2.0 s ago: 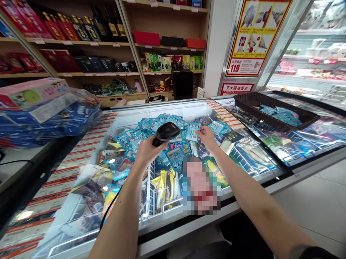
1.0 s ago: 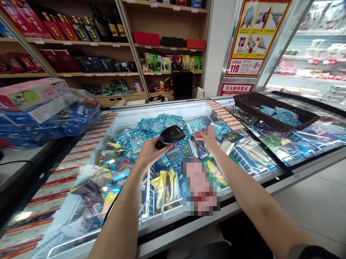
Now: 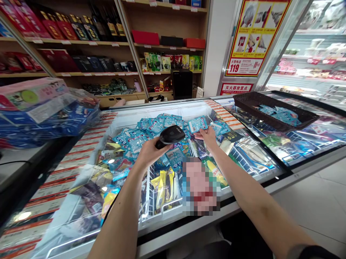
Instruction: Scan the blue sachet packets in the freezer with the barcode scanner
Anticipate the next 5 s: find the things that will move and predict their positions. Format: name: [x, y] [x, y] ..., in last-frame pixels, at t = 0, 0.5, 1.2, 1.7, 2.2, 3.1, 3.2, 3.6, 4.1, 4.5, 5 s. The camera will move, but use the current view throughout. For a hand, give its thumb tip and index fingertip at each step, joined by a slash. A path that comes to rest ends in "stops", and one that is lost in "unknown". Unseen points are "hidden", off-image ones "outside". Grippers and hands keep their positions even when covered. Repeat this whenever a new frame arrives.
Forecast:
black barcode scanner: [171, 135] [169, 134] [168, 135] [161, 131] [158, 130] [161, 131] [163, 131] [168, 135] stops
blue sachet packet: [198, 124] [209, 126] [211, 126] hidden hidden hidden hidden hidden hidden hidden hidden
blue sachet packet: [175, 156] [175, 156] [175, 156] [175, 156] [175, 156] [190, 131] [190, 131] [191, 129] [191, 130] [191, 130] [208, 129]
left hand: [172, 146]/[167, 145] [170, 146]/[165, 144] [170, 145]/[165, 145] [164, 141]/[158, 143] [161, 140]/[155, 142] [163, 141]/[158, 143] [165, 142]/[160, 144] [169, 145]/[164, 146] stops
right hand: [200, 129]/[203, 127] [212, 126]/[215, 123] [203, 133]/[204, 129] [198, 132]/[198, 129] [178, 161]/[176, 147] [192, 133]/[195, 128] [192, 133]/[195, 128] [193, 131]/[196, 126] [193, 132]/[195, 127] [193, 132]/[195, 126] [212, 130]/[216, 124]

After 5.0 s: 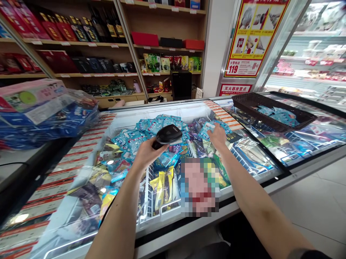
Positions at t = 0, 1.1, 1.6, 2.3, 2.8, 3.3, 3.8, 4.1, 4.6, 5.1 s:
black barcode scanner: [168, 135] [158, 131] [157, 130] [160, 132] [164, 133] [168, 136] [169, 136] [170, 136] [169, 136] [166, 135]
blue sachet packet: hidden hidden [176, 137] [191, 137] [195, 128] [196, 128] [196, 129] [196, 128] [215, 125] [214, 126]
left hand: [168, 146]/[164, 146] [159, 141]/[155, 142] [158, 140]/[154, 142] [161, 142]/[156, 143] [166, 145]/[161, 144] [168, 147]/[163, 146] [170, 147]/[165, 147] [170, 147]/[165, 146] [170, 147]/[165, 146] [167, 146]/[162, 145]
right hand: [211, 131]/[215, 125] [199, 131]/[201, 126] [177, 141]/[175, 132] [195, 131]/[197, 133] [200, 129]/[204, 130] [201, 129]/[204, 131] [201, 128]/[204, 130] [202, 128]/[205, 130] [219, 125]/[223, 120] [212, 129]/[216, 123]

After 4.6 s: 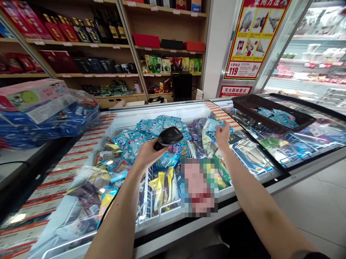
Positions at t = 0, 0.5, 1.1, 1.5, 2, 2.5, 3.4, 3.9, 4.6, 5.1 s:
black barcode scanner: [169, 137] [166, 135] [162, 133] [162, 132] [162, 133] [163, 133] [169, 136] stops
blue sachet packet: hidden hidden [182, 138] [185, 138] [191, 138] [195, 133] hidden hidden [198, 132] [213, 132]
left hand: [170, 147]/[165, 147] [167, 146]/[162, 145] [164, 143]/[158, 144] [163, 143]/[157, 143] [163, 143]/[158, 144] [165, 143]/[160, 145] [170, 147]/[165, 146] stops
right hand: [219, 126]/[223, 121] [212, 130]/[216, 124] [192, 140]/[192, 129] [192, 139]/[192, 137] [191, 144]/[194, 134] [193, 136]/[196, 131] unknown

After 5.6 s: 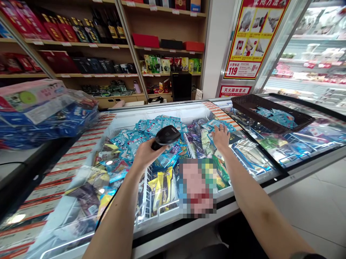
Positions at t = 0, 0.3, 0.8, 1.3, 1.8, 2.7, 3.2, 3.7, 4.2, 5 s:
black barcode scanner: [166, 136] [166, 136] [156, 131] [156, 132] [161, 134] [165, 134] [168, 135] stops
blue sachet packet: hidden hidden hidden [178, 142] [181, 140] [191, 132] stops
left hand: [168, 147]/[163, 146] [166, 147]/[162, 145] [158, 141]/[153, 142] [158, 141]/[153, 142] [162, 144]/[158, 144] [166, 145]/[162, 144] [170, 146]/[165, 146] [171, 147]/[167, 146] [171, 147]/[166, 148] [169, 145]/[165, 146]
right hand: [213, 132]/[215, 127] [214, 128]/[215, 125] [186, 141]/[181, 135] [184, 143]/[182, 138] [185, 145]/[187, 135] [192, 134]/[194, 134] [192, 135]/[197, 136] [193, 135]/[198, 137] [193, 134]/[198, 137] [194, 133]/[196, 134]

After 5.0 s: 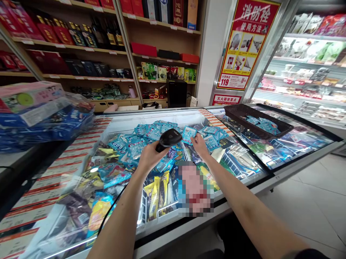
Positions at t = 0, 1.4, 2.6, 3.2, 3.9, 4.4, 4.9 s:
black barcode scanner: [169, 139] [150, 133] [149, 136] [150, 138] [153, 138] [160, 138] [168, 140]
blue sachet packet: [189, 135] [225, 146] stops
blue sachet packet: hidden hidden hidden [172, 137] [175, 137] [193, 134] [192, 135]
left hand: [170, 148]/[166, 149] [154, 143]/[148, 144] [151, 145]/[146, 146] [153, 146]/[147, 147] [155, 147]/[149, 148] [161, 147]/[156, 146] [169, 149]/[163, 149]
right hand: [192, 138]/[194, 139] [192, 138]/[190, 133] [176, 137]/[172, 132] [174, 141]/[169, 134] [175, 141]/[176, 128] [194, 134]/[197, 138] [193, 139]/[196, 140]

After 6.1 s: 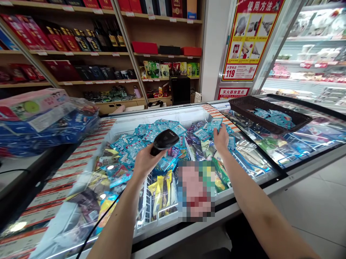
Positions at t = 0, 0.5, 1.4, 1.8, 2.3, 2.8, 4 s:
black barcode scanner: [165, 141] [159, 138] [156, 140] [158, 141] [159, 141] [163, 142] [165, 143]
blue sachet packet: hidden hidden [179, 145] [182, 146] [191, 138] stops
left hand: [166, 151]/[161, 150] [161, 147]/[156, 148] [158, 149]/[152, 149] [159, 150]/[154, 150] [161, 151]/[156, 150] [164, 152]/[160, 151] [166, 152]/[161, 153]
right hand: [216, 129]/[220, 125] [212, 132]/[219, 126] [182, 146]/[185, 146] [181, 152]/[184, 139] [192, 136]/[195, 138] stops

